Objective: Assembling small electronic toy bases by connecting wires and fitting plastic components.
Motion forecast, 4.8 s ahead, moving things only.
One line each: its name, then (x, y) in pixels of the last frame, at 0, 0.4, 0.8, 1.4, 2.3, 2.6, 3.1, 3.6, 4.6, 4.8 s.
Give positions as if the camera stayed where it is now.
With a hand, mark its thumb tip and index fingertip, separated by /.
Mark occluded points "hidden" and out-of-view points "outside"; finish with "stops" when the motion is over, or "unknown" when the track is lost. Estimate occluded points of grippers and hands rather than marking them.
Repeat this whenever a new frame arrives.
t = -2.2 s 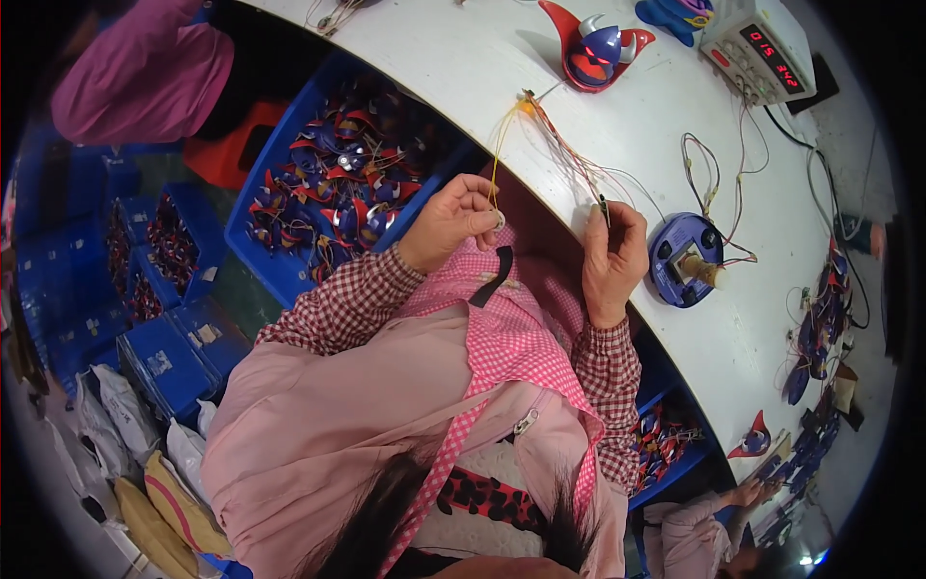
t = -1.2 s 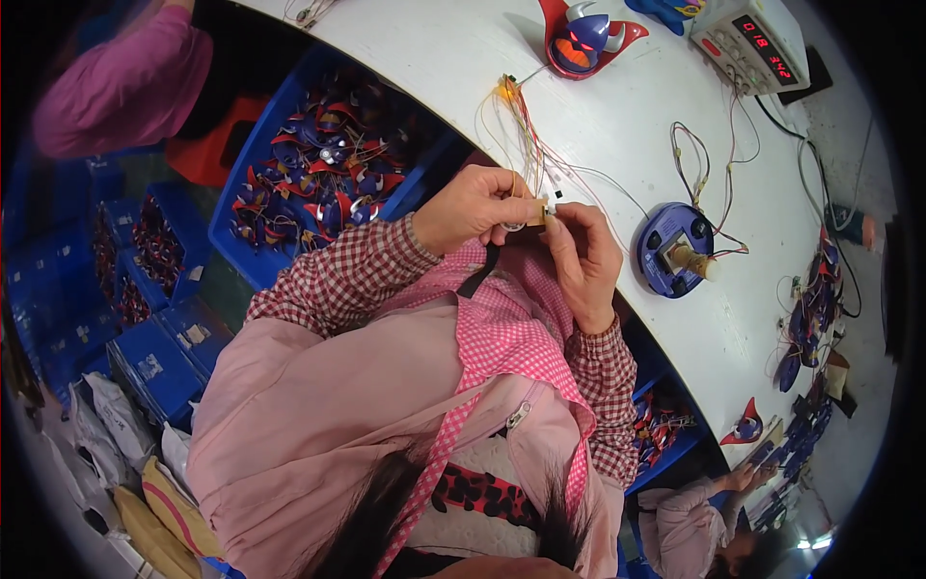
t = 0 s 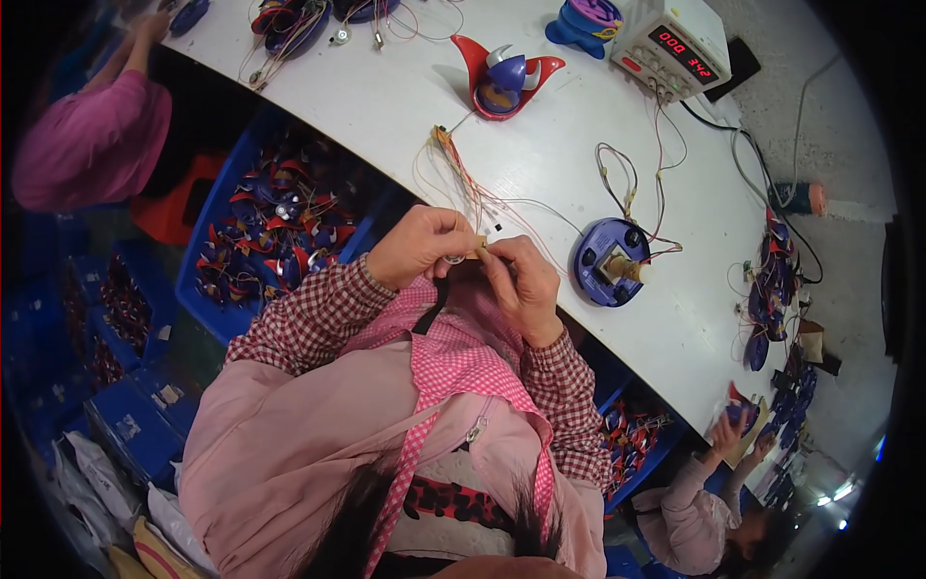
purple toy head with red collar: (501, 83) (501, 83) (501, 83) (501, 83) (513, 71) (512, 76) (602, 163) (632, 260) outside hidden
round purple toy base: (611, 262) (611, 262) (611, 262) (622, 260) (612, 259) (612, 259) (612, 259) (602, 274) (237, 9) hidden
wire harness with circuit board: (463, 177) (464, 158) (470, 168) (470, 168) (443, 133) (442, 130) (598, 258) (560, 287) hidden hidden
wired test plug with handle: (624, 268) (624, 268) (629, 267) (641, 288) (680, 287) stops
left hand: (475, 240)/(472, 251) (500, 212)/(494, 217) (556, 307)/(577, 222) (602, 295)/(625, 212) (512, 108)/(484, 39) (507, 105)/(512, 64) (597, 184)/(605, 149) (609, 279)/(611, 230) outside (223, 17)/(230, 2)
right hand: (487, 257)/(492, 249) (524, 273)/(532, 264) (623, 276)/(643, 265) (649, 276)/(657, 274) (438, 151)/(461, 124) (442, 141)/(453, 129) (654, 234)/(658, 224) (640, 249)/(655, 245) (519, 207)/(538, 188) (490, 203)/(510, 186)

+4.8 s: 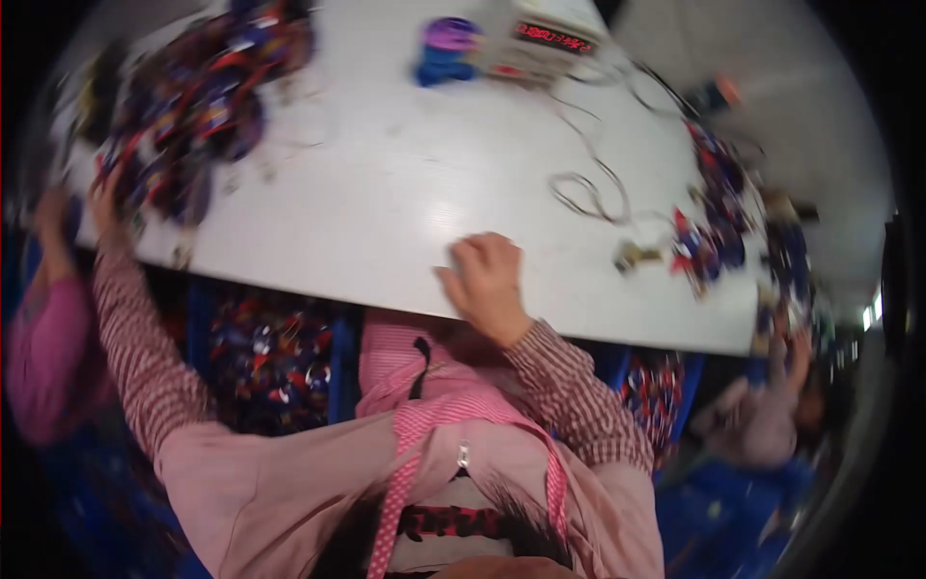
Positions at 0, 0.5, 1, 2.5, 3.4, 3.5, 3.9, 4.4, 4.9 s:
wired test plug with handle: (635, 258) (635, 258) (635, 258) (635, 258) (651, 256) (652, 257) (612, 264) (590, 277) (591, 281)
purple toy head with red collar: (693, 250) (693, 250) (693, 250) (577, 300) (455, 204) (455, 204) (455, 204) (455, 204) (442, 181)
round purple toy base: (715, 255) (715, 255) (709, 270) (656, 323) (577, 266) (577, 266) (576, 264) (574, 269) (579, 277)
wire harness with circuit board: hidden (703, 301) (703, 301) (558, 366) (442, 300) stops
left hand: (132, 171)/(132, 153) (119, 138)/(110, 139) (676, 213)/(699, 178) (521, 302)/(593, 258) (507, 207)/(527, 170) (524, 216)/(536, 181) (558, 232)/(549, 216) (558, 224)/(555, 210) (465, 224)/(452, 200)
right hand: (452, 272)/(464, 251) (479, 304)/(501, 278) (724, 267)/(727, 274) (676, 320)/(665, 320) (655, 252)/(666, 242) (657, 251)/(666, 242) (617, 270)/(623, 254) (585, 273)/(595, 263) (612, 296)/(620, 286)

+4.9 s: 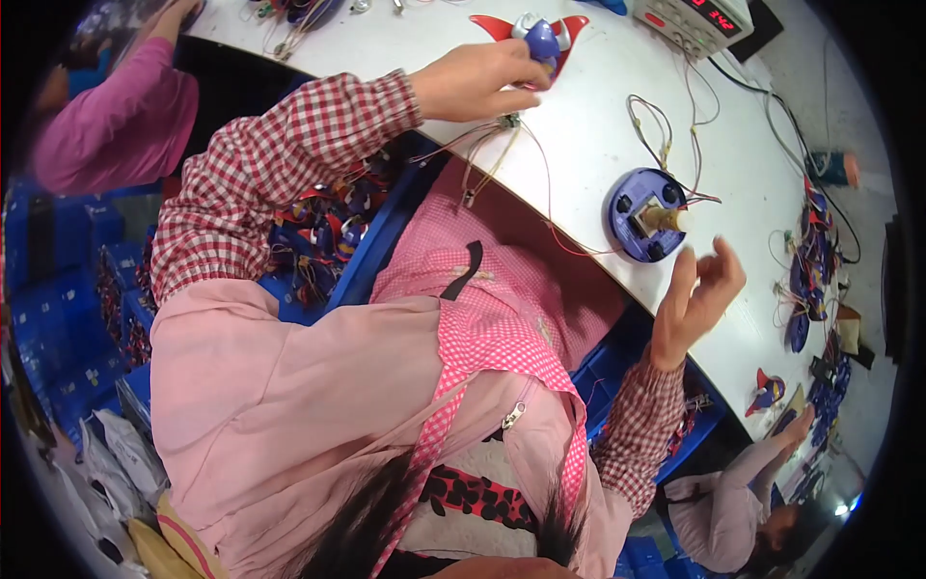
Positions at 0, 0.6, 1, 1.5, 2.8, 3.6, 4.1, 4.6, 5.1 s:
left hand: (548, 104)/(543, 84) (528, 121)/(511, 107) (433, 160)/(432, 142) (453, 196)/(472, 198) (468, 201)/(473, 204) (477, 207)/(472, 217) (476, 205)/(473, 215) (476, 205)/(473, 215) (451, 243)/(450, 231)
right hand: (674, 245)/(685, 240) (488, 234)/(500, 224) (464, 207)/(467, 202) (483, 214)/(472, 215) (504, 220)/(493, 216) (484, 229)/(491, 219) (486, 228)/(492, 218) (484, 229)/(490, 219) (502, 228)/(513, 212)

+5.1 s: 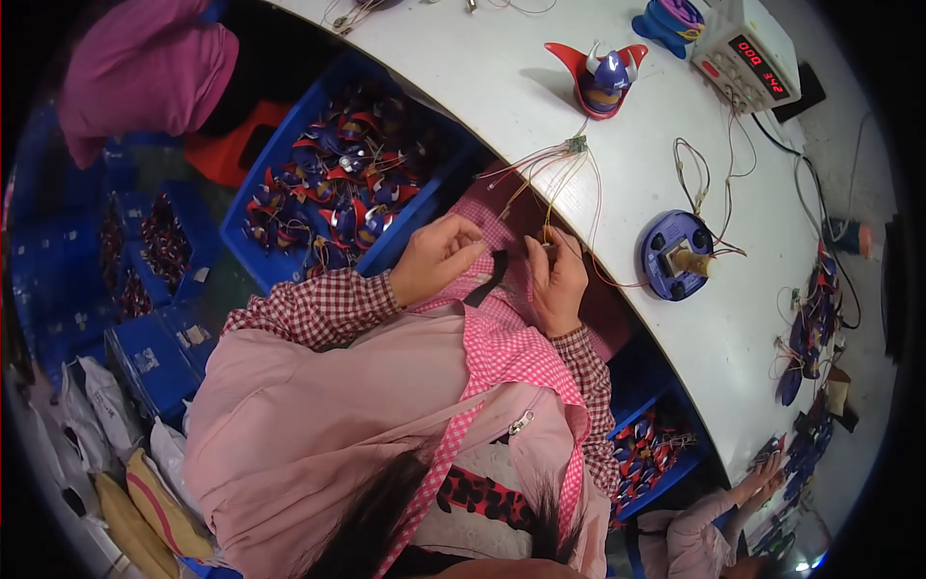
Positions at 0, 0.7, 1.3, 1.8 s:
wired test plug with handle: (687, 261) (705, 267) (730, 305) (723, 303)
left hand: (483, 249)/(483, 237) (661, 299)/(693, 220) (659, 293)/(676, 224) (595, 132)/(566, 64)
right hand: (533, 243)/(547, 229) (681, 261)/(698, 253) (744, 293)/(744, 298) (620, 205)/(647, 177)

